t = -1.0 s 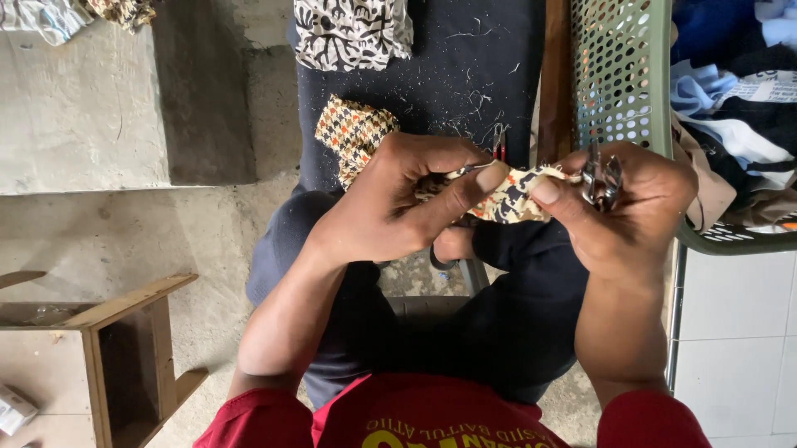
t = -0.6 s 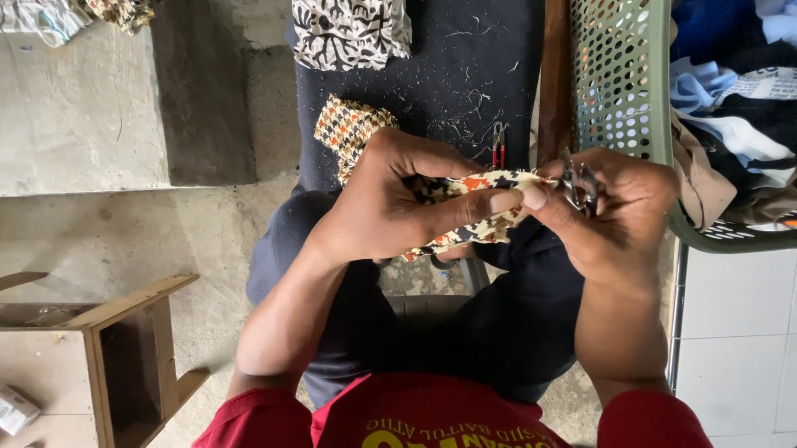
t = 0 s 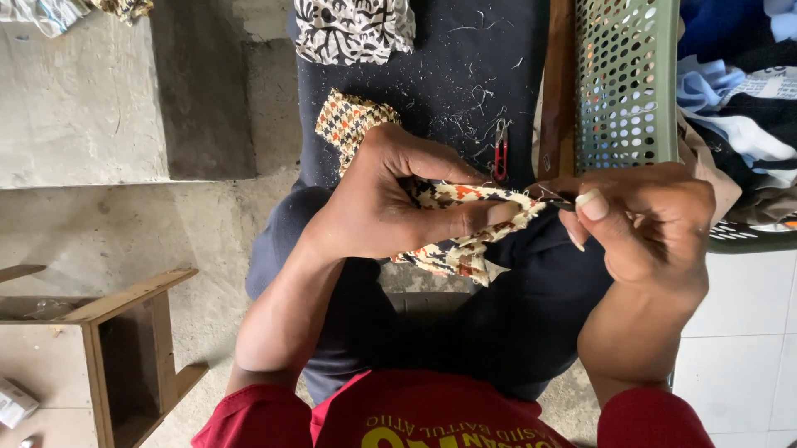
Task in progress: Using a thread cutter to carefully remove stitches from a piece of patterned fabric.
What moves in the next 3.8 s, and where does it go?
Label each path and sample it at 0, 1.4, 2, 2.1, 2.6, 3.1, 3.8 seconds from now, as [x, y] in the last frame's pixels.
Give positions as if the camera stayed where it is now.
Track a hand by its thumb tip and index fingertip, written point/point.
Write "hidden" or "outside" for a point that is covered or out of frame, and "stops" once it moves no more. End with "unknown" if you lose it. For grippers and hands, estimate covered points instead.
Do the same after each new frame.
dark metal thread cutter: [564, 204] [558, 208] [551, 207] [549, 207] [552, 206] [551, 203] [538, 209]
left hand: [505, 222]/[497, 214] [515, 218]/[502, 217] [519, 221]/[499, 223] [520, 221]/[498, 224] [518, 218]/[490, 225] [516, 219]/[496, 222] [514, 229]/[511, 223]
right hand: [583, 195]/[587, 238] [573, 197]/[597, 251] [562, 194]/[575, 250] [561, 193]/[575, 250] [567, 194]/[592, 249] [567, 189]/[586, 249] [550, 197]/[579, 254]

